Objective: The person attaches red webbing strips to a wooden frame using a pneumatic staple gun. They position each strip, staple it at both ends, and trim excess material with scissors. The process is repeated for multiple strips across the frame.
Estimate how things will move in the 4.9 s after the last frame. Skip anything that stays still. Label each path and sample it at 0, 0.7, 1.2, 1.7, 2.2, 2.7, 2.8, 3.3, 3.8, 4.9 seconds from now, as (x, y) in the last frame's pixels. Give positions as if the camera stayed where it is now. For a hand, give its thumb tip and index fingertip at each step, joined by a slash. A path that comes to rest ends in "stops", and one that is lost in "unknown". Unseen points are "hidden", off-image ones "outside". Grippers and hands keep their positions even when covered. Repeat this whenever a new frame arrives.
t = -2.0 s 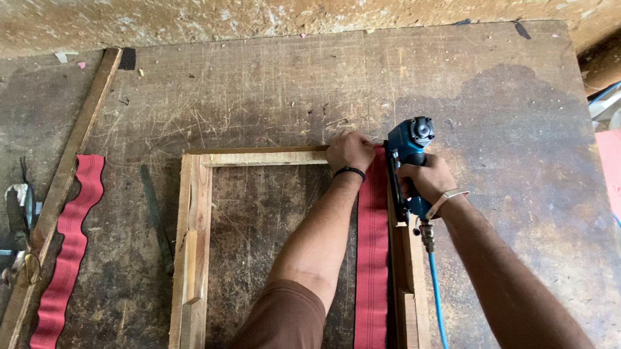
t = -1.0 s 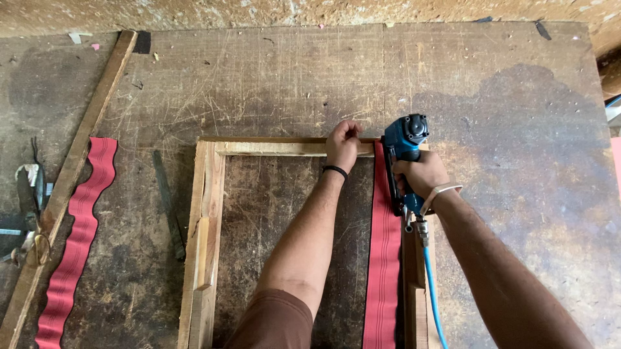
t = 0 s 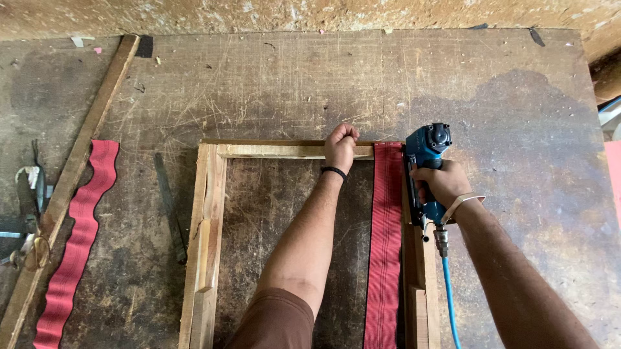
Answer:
blue pneumatic staple gun: (427, 165) (418, 167) (408, 180) (349, 216) (354, 246) (423, 230) (413, 237) (423, 241) stops
red webbing strip: (79, 242) (79, 242) (79, 242) (79, 242) outside outside outside outside outside (336, 274)
left hand: (349, 142)/(355, 137) (356, 181)/(356, 175) (354, 310)/(355, 304) (117, 250)/(110, 241) (115, 234)/(102, 229) (195, 344)/(191, 318) outside/(194, 338) outside outside/(330, 344) (337, 205)/(337, 198)
right hand: (415, 176)/(415, 177) (408, 180)/(405, 178) (394, 204)/(398, 207) (340, 253)/(338, 220) (336, 283)/(342, 250) (401, 279)/(413, 247) (394, 289)/(406, 258) (344, 346)/(323, 336) (358, 264)/(362, 234) (348, 236)/(351, 207)

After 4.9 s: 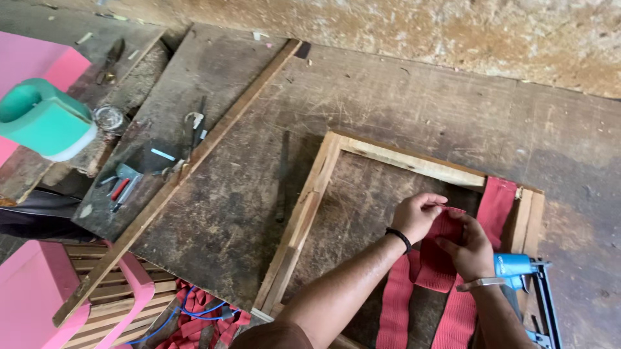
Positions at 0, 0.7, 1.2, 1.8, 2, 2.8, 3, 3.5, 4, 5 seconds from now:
blue pneumatic staple gun: (524, 281) (524, 281) (524, 281) (524, 281) (504, 274) (503, 175) (504, 172) (497, 170) (483, 168) (517, 189)
red webbing strip: (432, 262) (427, 251) (438, 239) (420, 233) (418, 235) (421, 239) (422, 240) (425, 241) (425, 245) (399, 245)
left hand: (443, 208)/(444, 202) (447, 201)/(452, 192) (460, 188)/(462, 180) (461, 147)/(464, 142) (459, 147)/(461, 150) (459, 153)/(460, 149) (465, 150)/(465, 146) (464, 157)/(449, 119) (441, 156)/(452, 118) (435, 155)/(447, 124)
right hand: (441, 241)/(453, 216) (461, 204)/(464, 198) (470, 192)/(474, 184) (482, 275)/(527, 269) (487, 285)/(531, 266) (491, 170)/(493, 173) (491, 169)/(492, 170) (481, 167)/(481, 168) (472, 168)/(472, 171) (501, 185)/(506, 190)

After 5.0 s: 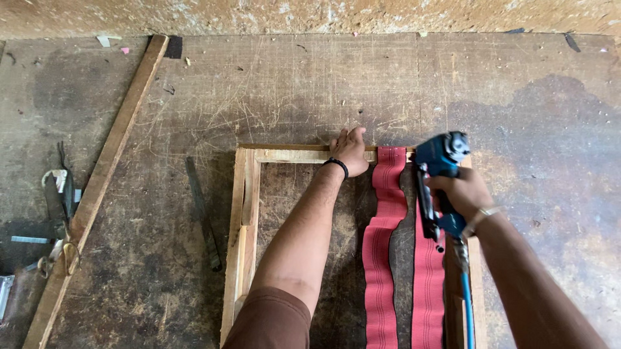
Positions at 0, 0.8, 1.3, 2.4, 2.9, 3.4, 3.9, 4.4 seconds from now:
blue pneumatic staple gun: (440, 174) (497, 238) (492, 264) stops
red webbing strip: (429, 267) (429, 267) (449, 301) (441, 329) (443, 332) (436, 333) (427, 343) (412, 286)
left hand: (359, 161)/(360, 126) (419, 251)/(409, 228) (453, 316)/(471, 326) outside outside outside outside outside
right hand: (428, 182)/(433, 186) (480, 261)/(488, 245) (453, 327)/(478, 296) (460, 341)/(468, 324) outside outside outside outside

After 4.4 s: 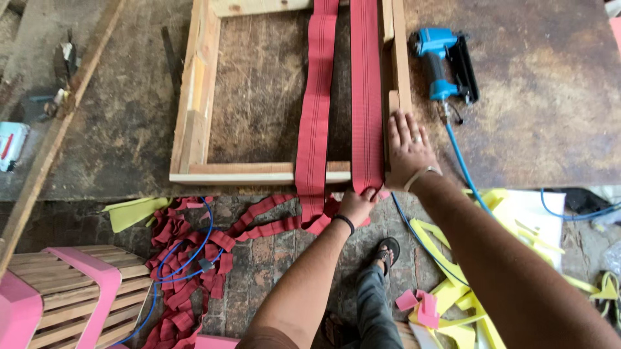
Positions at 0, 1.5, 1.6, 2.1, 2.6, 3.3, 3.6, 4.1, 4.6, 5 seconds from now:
blue pneumatic staple gun: (442, 62) (446, 201) (444, 207) (437, 202) (421, 201) (439, 192) (429, 190) (412, 100) (399, 84) (399, 84)
red webbing strip: (367, 92) (393, 99) (396, 101) (403, 98) (405, 101) (407, 99) (404, 96) (386, 76) (368, 46) (368, 46)
red webbing strip: (316, 102) (316, 102) (316, 102) (316, 102) (316, 102) (316, 102) (316, 102) (316, 102) (316, 102) (354, 101)
left hand: (378, 193)/(376, 197) (400, 205)/(397, 204) (405, 206)/(399, 206) (408, 198)/(408, 206) (406, 202)/(401, 212) (412, 201)/(409, 216) (410, 198)/(409, 209) (379, 213)/(373, 211) (316, 89)/(300, 81) (345, 75)/(335, 80)
right hand: (384, 179)/(394, 117) (431, 222)/(441, 227) (426, 225)/(437, 231) (422, 223)/(428, 231) (410, 222)/(420, 227) (426, 211)/(436, 214) (418, 209)/(428, 214) (407, 132)/(415, 99) (357, 188)/(368, 126) (357, 168)/(362, 113)

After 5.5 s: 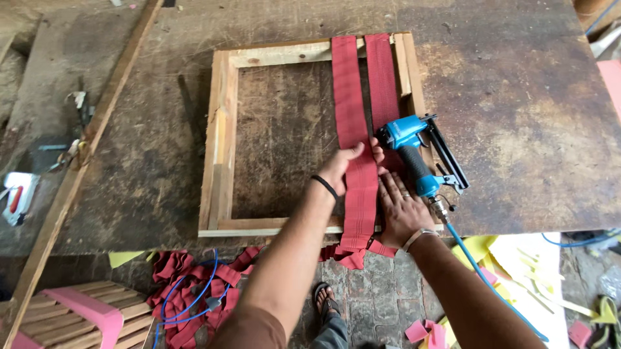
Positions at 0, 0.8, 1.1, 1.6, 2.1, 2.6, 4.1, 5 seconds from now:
blue pneumatic staple gun: (417, 150) (417, 150) (417, 150) (417, 150) (417, 150) (417, 150) (416, 257) (384, 256)
red webbing strip: (357, 150) (350, 175) (345, 170) (350, 155) (354, 176) (355, 159) (368, 142) (372, 145)
left hand: (365, 143)/(377, 142) (365, 246)/(375, 261) (362, 249)/(370, 266) (356, 242)/(361, 257) (365, 254)/(371, 276) (355, 244)/(359, 263) (376, 246)/(377, 253) (381, 245)/(382, 255)
right hand: (376, 229)/(381, 177) (375, 225)/(374, 175) (371, 221)/(372, 173) (376, 230)/(376, 175) (378, 224)/(379, 174) (378, 224)/(380, 172) (405, 276)/(412, 283) (376, 273)/(386, 284)

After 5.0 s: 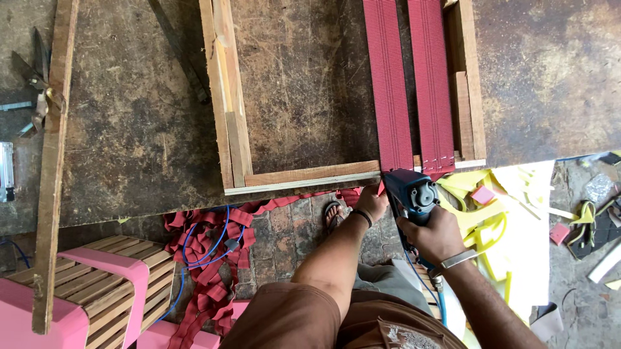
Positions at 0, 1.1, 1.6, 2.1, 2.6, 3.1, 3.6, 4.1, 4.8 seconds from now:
blue pneumatic staple gun: (411, 206) (487, 162) (413, 64) (421, 56) stops
red webbing strip: (389, 87) (379, 74) (365, 102) (364, 71) stops
brass-handled scissors: (41, 92) (41, 92) (41, 92) (41, 92) (41, 92) (41, 92) outside (318, 88) (408, 133)
left hand: (391, 187)/(391, 196) (387, 180)/(384, 178) (358, 211)/(355, 208) (331, 200)/(335, 198) (229, 156)/(235, 158) (109, 121)/(71, 106) (21, 67)/(25, 67) (296, 91)/(303, 88) (396, 154)/(390, 144)
right hand: (403, 221)/(412, 229) (480, 172)/(483, 156) (413, 94)/(402, 68) (375, 168)/(358, 131) (364, 142)/(368, 100) (359, 138)/(387, 93) (354, 142)/(384, 95) (321, 101)/(303, 116) (429, 172)/(425, 170)

